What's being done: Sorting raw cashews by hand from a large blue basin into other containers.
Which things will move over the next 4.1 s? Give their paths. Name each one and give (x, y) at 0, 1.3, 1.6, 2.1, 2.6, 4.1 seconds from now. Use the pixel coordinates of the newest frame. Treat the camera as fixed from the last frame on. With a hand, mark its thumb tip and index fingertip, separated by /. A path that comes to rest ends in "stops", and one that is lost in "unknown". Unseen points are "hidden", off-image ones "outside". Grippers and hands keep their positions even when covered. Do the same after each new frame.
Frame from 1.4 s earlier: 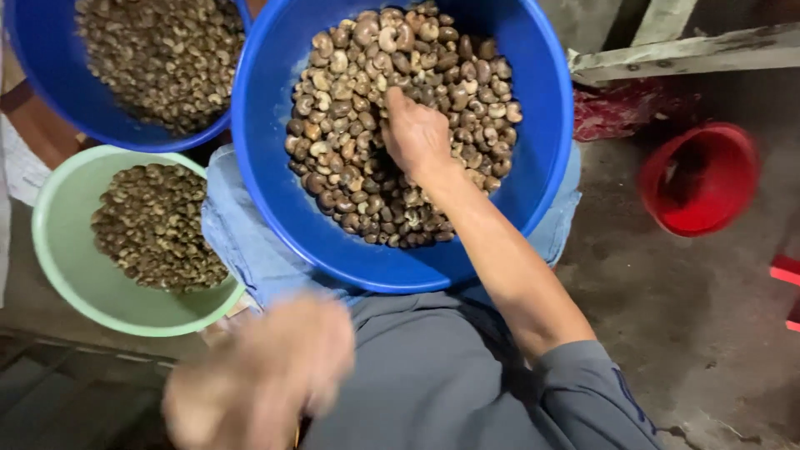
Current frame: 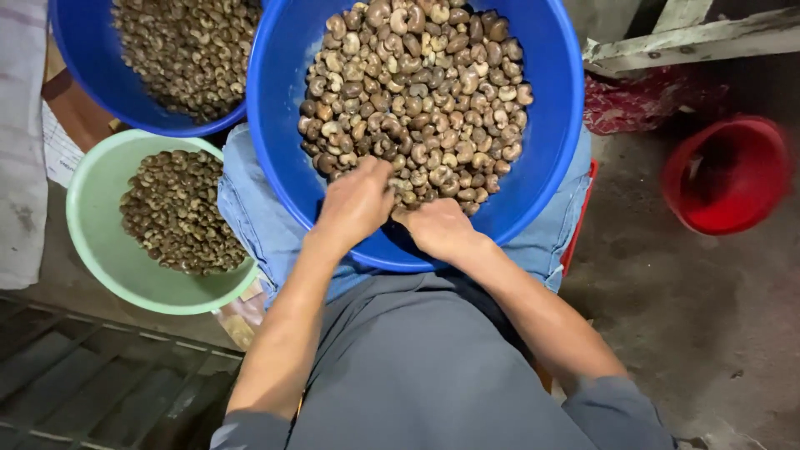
left hand: (389, 193)/(387, 180) (362, 212)/(363, 218) (360, 212)/(361, 219) (329, 183)/(337, 179) (360, 176)/(359, 183) (393, 191)/(397, 175)
right hand: (408, 223)/(406, 225) (409, 224)/(416, 226) (425, 220)/(417, 214) (388, 201)/(399, 207) (394, 217)/(395, 205) (532, 129)/(511, 144)

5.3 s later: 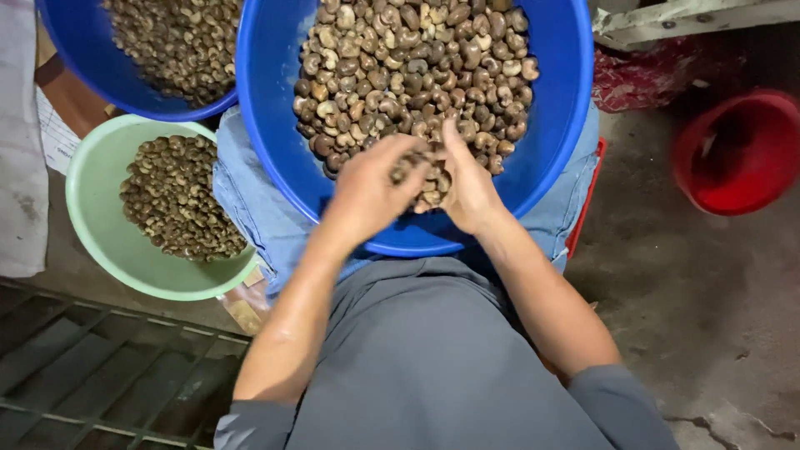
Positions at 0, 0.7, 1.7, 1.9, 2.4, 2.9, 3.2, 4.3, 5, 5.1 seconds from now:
handful of raw cashews: (431, 185) (649, 183) hidden hidden hidden hidden hidden hidden hidden hidden
left hand: (425, 171)/(426, 152) (413, 202)/(430, 177) (377, 187)/(377, 173) (405, 214)/(400, 215) (399, 208)/(393, 212) (364, 160)/(378, 159) (368, 159)/(385, 157) (398, 163)/(397, 153) (421, 163)/(413, 149) (425, 164)/(418, 149)
right hand: (444, 139)/(415, 165) (684, 151)/(656, 153) (635, 171)/(655, 161) (613, 150)/(618, 131) (430, 202)/(431, 177) (449, 112)/(453, 114) (461, 128)/(465, 114) (456, 147)/(461, 137) (496, 157)/(502, 149) (497, 153)/(503, 147)

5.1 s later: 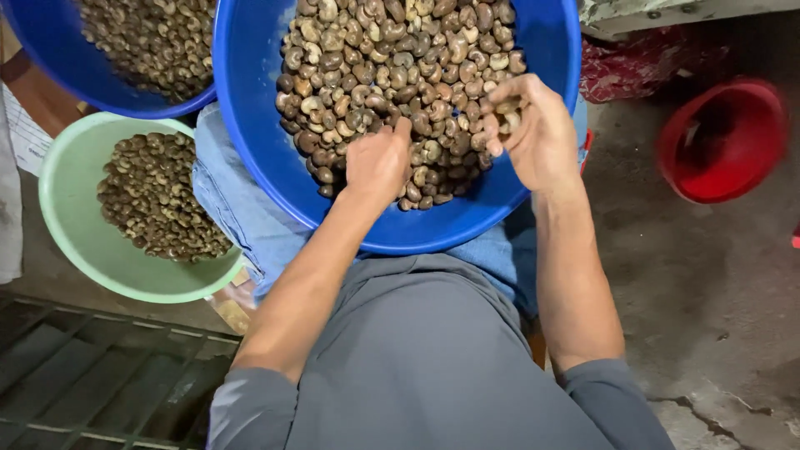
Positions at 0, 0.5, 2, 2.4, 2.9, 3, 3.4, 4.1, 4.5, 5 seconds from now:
handful of raw cashews: (506, 119) hidden hidden hidden hidden hidden hidden hidden hidden (440, 115)
left hand: (418, 156)/(411, 141) (403, 151)/(389, 146) (351, 186)/(350, 192) (375, 171)/(370, 168) (316, 127)/(333, 141) (331, 128)/(342, 138) (326, 152)/(335, 128) (355, 139)/(353, 130) (339, 96)/(336, 91) (342, 59)/(337, 56)
right hand: (489, 144)/(495, 138) (466, 118)/(469, 119) (402, 169)/(407, 166) (415, 148)/(413, 159) (402, 172)/(407, 168) (392, 186)/(404, 190) (390, 199)/(396, 195) (384, 126)/(391, 118) (385, 141)/(392, 120) (406, 112)/(412, 107)

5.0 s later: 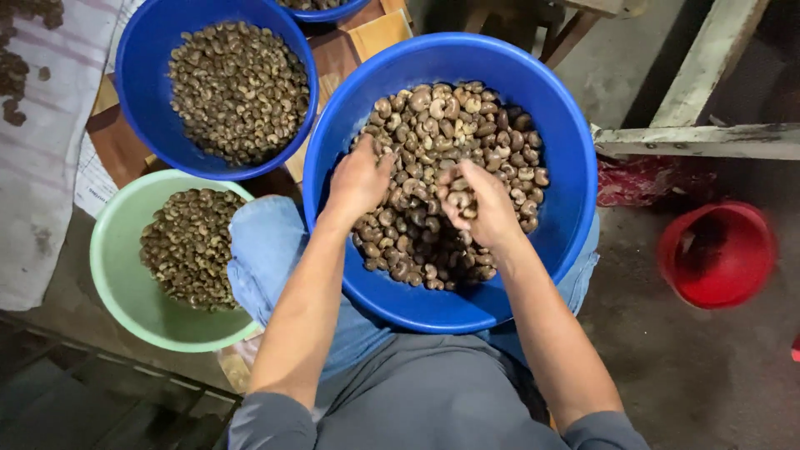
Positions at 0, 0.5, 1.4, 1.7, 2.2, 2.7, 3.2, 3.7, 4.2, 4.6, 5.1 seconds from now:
handful of raw cashews: (461, 200) hidden hidden (423, 210) (511, 243) (596, 289) (563, 293) hidden hidden hidden hidden
left hand: (387, 149)/(382, 146) (375, 130)/(377, 135) (373, 122)/(381, 130) (425, 156)/(425, 164) (464, 191)/(471, 194) (527, 214)/(539, 200) (514, 227)/(513, 211) (378, 149)/(381, 158) (386, 190)/(384, 182) (399, 185)/(384, 169) (379, 144)/(389, 147)
right hand: (434, 195)/(438, 191) (418, 177)/(428, 171) (393, 161)/(400, 151) (432, 174)/(413, 179) (527, 207)/(503, 210) (620, 276)/(605, 271) (587, 293)/(579, 294) (549, 215)/(557, 196) (425, 257)/(428, 221) (431, 190)/(432, 175) (450, 183)/(453, 180)

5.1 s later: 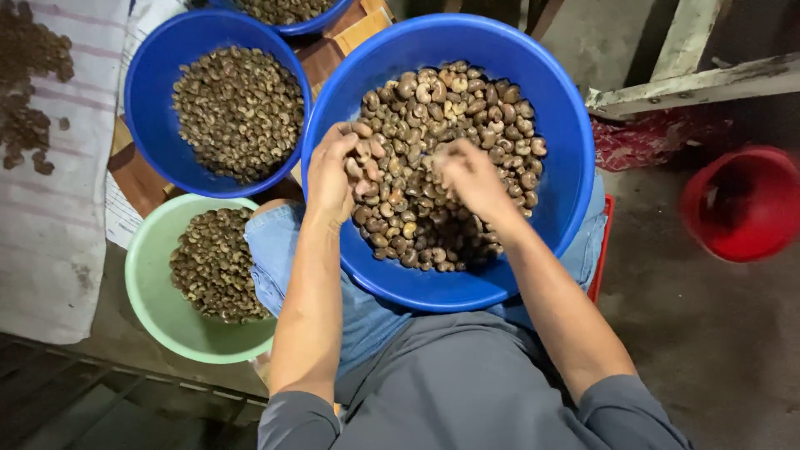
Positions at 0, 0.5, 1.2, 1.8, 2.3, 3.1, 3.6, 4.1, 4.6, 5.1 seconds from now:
handful of raw cashews: hidden hidden hidden hidden hidden hidden hidden (482, 171) (473, 178) (465, 184)
left hand: (353, 132)/(364, 134) (383, 170)/(376, 156) (351, 125)/(370, 131) (392, 160)/(384, 172) (391, 187)/(389, 178) (357, 134)/(365, 131) (344, 123)/(364, 125) (398, 159)/(400, 162) (402, 189)/(394, 180) (401, 183)/(393, 168)
right hand: (433, 162)/(437, 159) (445, 156)/(445, 158) (430, 173)/(435, 160) (450, 185)/(457, 172) (477, 170)/(469, 159) (443, 152)/(450, 152) (443, 154)/(448, 151) (487, 133)/(478, 160) (440, 201)/(450, 194) (466, 156)/(455, 164)

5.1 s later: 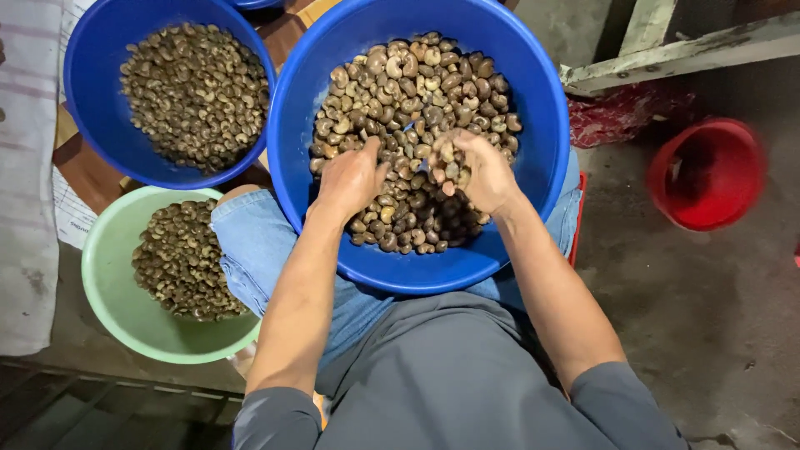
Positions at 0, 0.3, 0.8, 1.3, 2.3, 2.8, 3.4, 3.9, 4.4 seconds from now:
handful of raw cashews: (450, 165) hidden hidden hidden (538, 194) (577, 236) hidden hidden hidden
handful of raw cashews: hidden hidden hidden hidden (404, 180) hidden hidden hidden (296, 163)
left hand: (383, 166)/(374, 151) (378, 162)/(372, 149) (374, 156)/(365, 144) (380, 151)/(377, 146) (422, 174)/(423, 156) (388, 218)/(385, 203) (340, 170)/(343, 168) (358, 189)/(359, 181) (279, 141)/(292, 129)
right hand: (450, 136)/(439, 145) (415, 143)/(423, 151) (428, 172)/(427, 158) (420, 177)/(423, 170) (556, 157)/(524, 165) (596, 217)/(583, 219) (602, 177)/(621, 161) (400, 201)/(395, 188) (384, 186)/(377, 172)

